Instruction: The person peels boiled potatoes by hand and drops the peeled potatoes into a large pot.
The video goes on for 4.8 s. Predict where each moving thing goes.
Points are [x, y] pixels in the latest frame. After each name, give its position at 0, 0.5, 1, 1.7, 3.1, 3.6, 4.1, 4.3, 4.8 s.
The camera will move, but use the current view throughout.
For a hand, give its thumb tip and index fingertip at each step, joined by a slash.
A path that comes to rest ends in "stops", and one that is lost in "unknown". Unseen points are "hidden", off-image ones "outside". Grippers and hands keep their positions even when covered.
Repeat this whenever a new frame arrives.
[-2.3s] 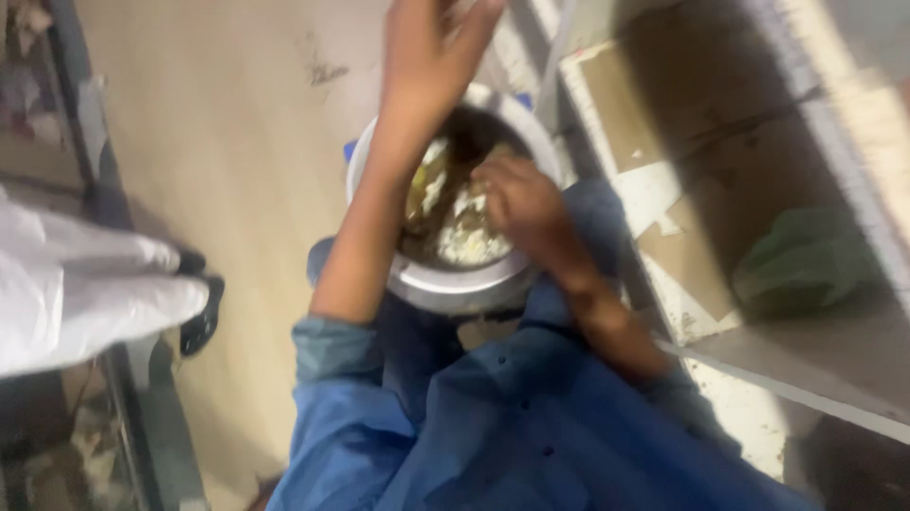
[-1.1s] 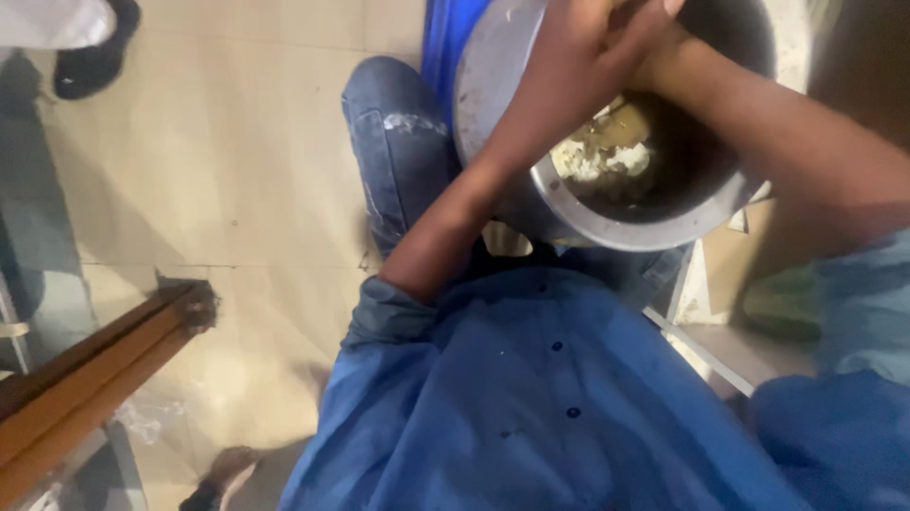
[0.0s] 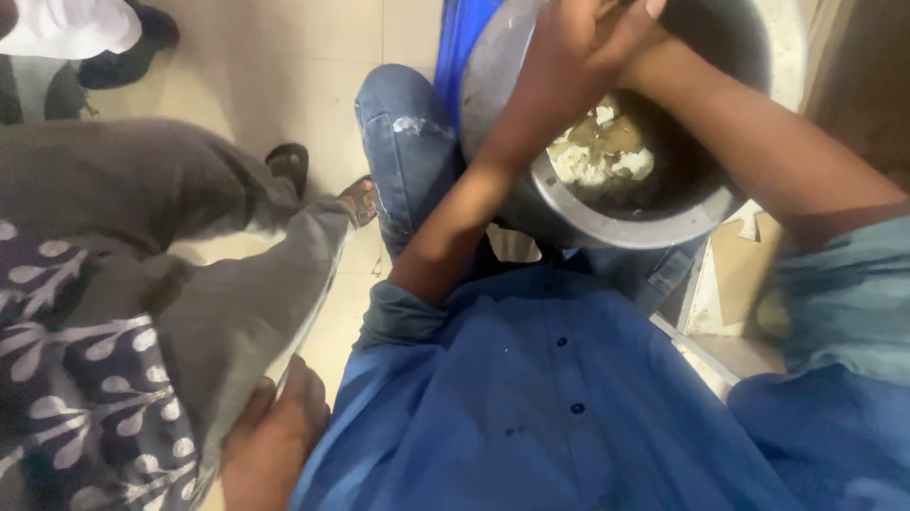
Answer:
boiled potato piece: hidden hidden [688, 68] [721, 71] [690, 88] [635, 57] [635, 80] [630, 83] [626, 81]
left hand: [654, 7]/[644, 1] [656, 6]/outside [670, 96]/[694, 18] [669, 108]/[712, 47] [668, 118]/[685, 86] [627, 77]/[650, 64] [652, 101]/[674, 80] [655, 112]/[674, 87] [652, 107]/[670, 77]
right hand: [559, 51]/[553, 47] [612, 80]/[595, 50] [703, 86]/[719, 56] [760, 65]/[777, 50] [712, 144]/[725, 138] [674, 225]/[679, 213] [664, 153]/[689, 121] [663, 133]/[671, 124] [659, 131]/[658, 132]

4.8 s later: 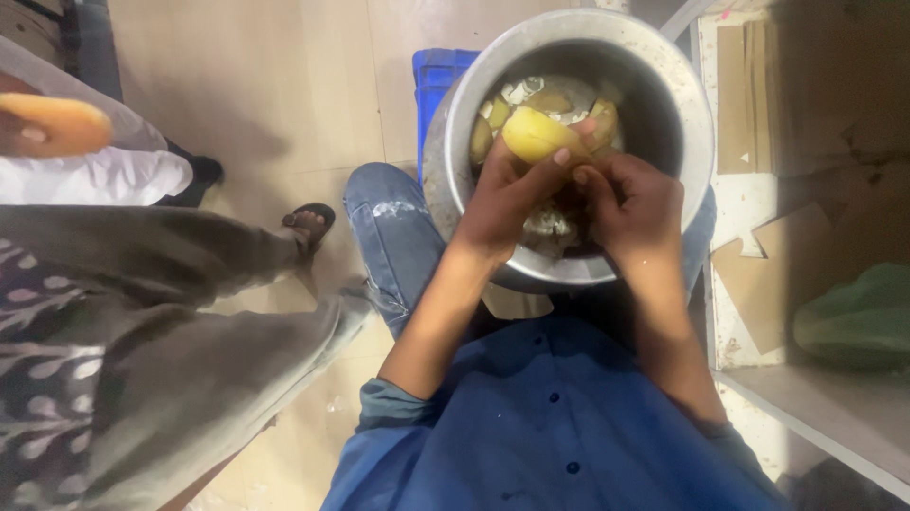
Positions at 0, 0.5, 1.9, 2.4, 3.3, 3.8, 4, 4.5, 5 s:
left hand: [565, 155]/[578, 126] [562, 149]/[559, 112] [544, 125]/[557, 103] [530, 122]/[551, 103] [530, 124]/[547, 100] [543, 130]/[547, 105] [547, 134]/[549, 110] [538, 129]/[542, 107] [545, 136]/[548, 113]
right hand: [582, 171]/[585, 171] [590, 171]/[593, 175] [637, 186]/[639, 177] [578, 181]/[595, 164] [645, 172]/[638, 144] [579, 176]/[578, 150] [587, 168]/[584, 147] [603, 156]/[615, 160] [585, 168]/[594, 155]

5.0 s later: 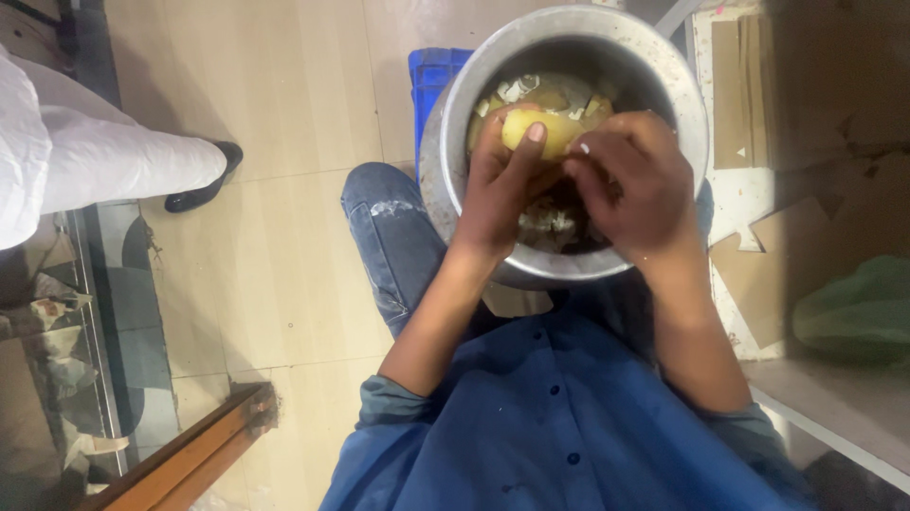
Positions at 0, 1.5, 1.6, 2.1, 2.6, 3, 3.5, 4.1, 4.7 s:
boiled potato piece: [545, 133] [542, 161] [541, 162] [538, 162] [540, 165] stops
left hand: [536, 132]/[538, 111] [545, 168]/[534, 138] [544, 171]/[534, 139] [528, 157]/[524, 132] [534, 172]/[526, 140] [537, 172]/[527, 140] [534, 170]/[526, 139] [548, 176]/[535, 144] [548, 176]/[536, 142]
right hand: [577, 161]/[584, 148] [580, 170]/[591, 144] [578, 174]/[586, 147] [597, 173]/[596, 156] [581, 176]/[592, 172] [589, 174]/[593, 162] [606, 170]/[606, 162] [599, 170]/[592, 146] [593, 172]/[591, 151]

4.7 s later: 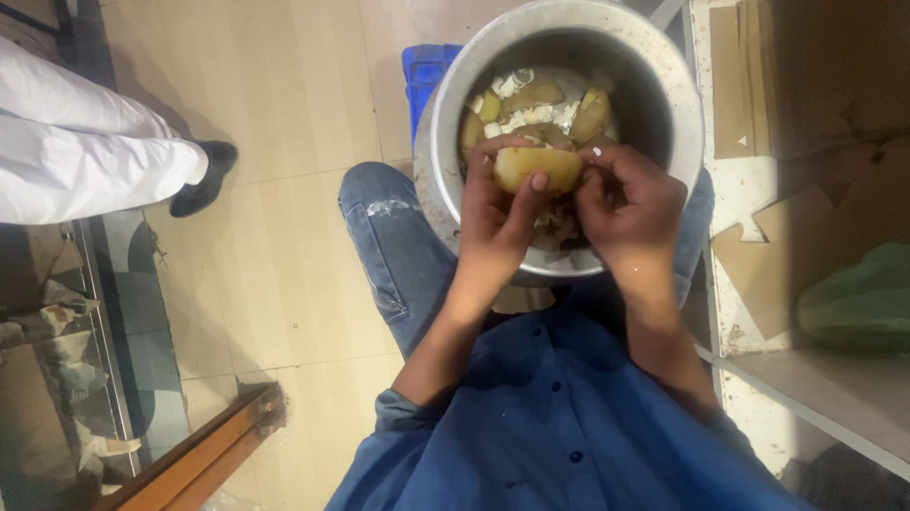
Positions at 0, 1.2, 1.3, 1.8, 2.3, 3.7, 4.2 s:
boiled potato piece: [537, 169] [522, 150] [522, 151] [528, 153] [523, 150] hidden hidden
left hand: [542, 176]/[528, 142] [495, 151]/[504, 124] [498, 152]/[504, 125] [516, 157]/[514, 129] [502, 151]/[504, 125] [486, 129]/[472, 84] [451, 126]/[444, 87]
right hand: [588, 170]/[585, 149] [628, 269]/[618, 252] [613, 265]/[619, 251] [565, 183]/[550, 175] [661, 201]/[659, 194] unknown

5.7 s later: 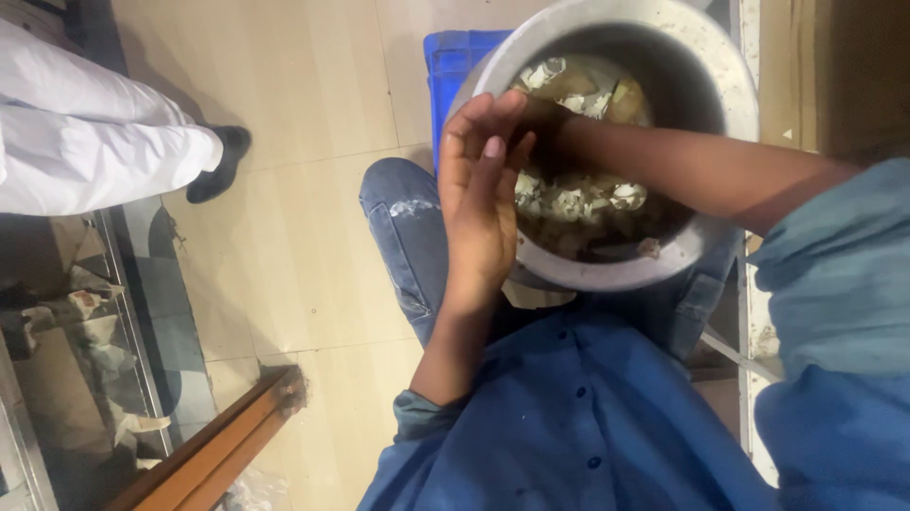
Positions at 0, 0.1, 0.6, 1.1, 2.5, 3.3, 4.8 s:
boiled potato piece: hidden hidden [596, 160] [600, 156] [558, 119] [579, 130] [560, 126]
left hand: [493, 143]/[487, 97] [495, 143]/[488, 97] [583, 169]/[567, 102] [602, 189]/[603, 134] [521, 144]/[550, 105] [568, 178]/[567, 109] [569, 173]/[544, 103]
right hand: [510, 150]/[500, 142] [511, 148]/[504, 142] [610, 188]/[588, 141] [637, 134]/[633, 113] [619, 245]/[618, 238] [609, 131]/[593, 128] [589, 154]/[584, 153]

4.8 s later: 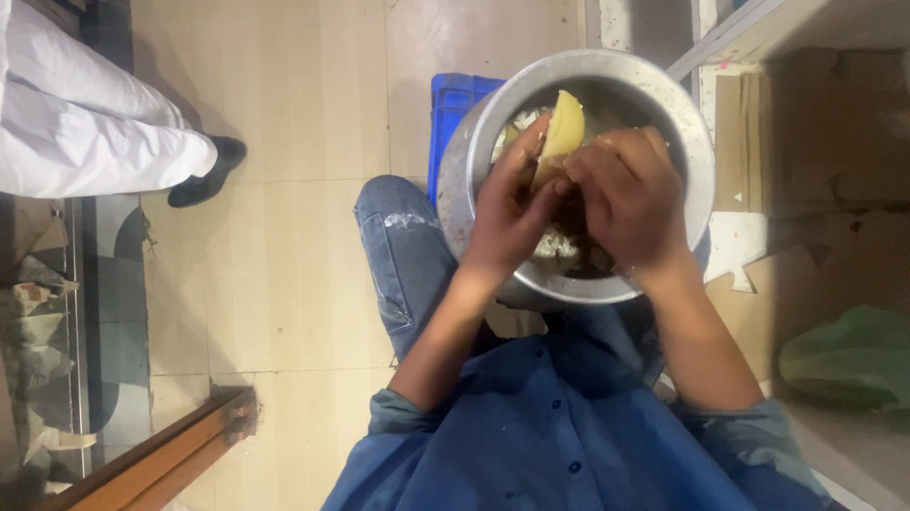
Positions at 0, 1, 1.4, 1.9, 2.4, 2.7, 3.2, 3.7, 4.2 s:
boiled potato piece: [560, 138] [529, 151] [537, 149] [540, 150] [538, 150] [540, 148] [532, 152] stops
left hand: [564, 182]/[548, 117] [525, 161]/[514, 108] [538, 168]/[499, 96] [554, 177]/[517, 98] [555, 178]/[514, 99] [556, 177]/[512, 98] [551, 168]/[491, 96] [558, 175]/[517, 115] [559, 170]/[511, 114]
right hand: [583, 164]/[579, 163] [692, 227]/[691, 232] [593, 204]/[599, 178] [576, 200]/[581, 195] [572, 192]/[573, 182] [579, 188]/[582, 183] [614, 185]/[608, 180] [584, 190]/[589, 181] [590, 188]/[595, 187]

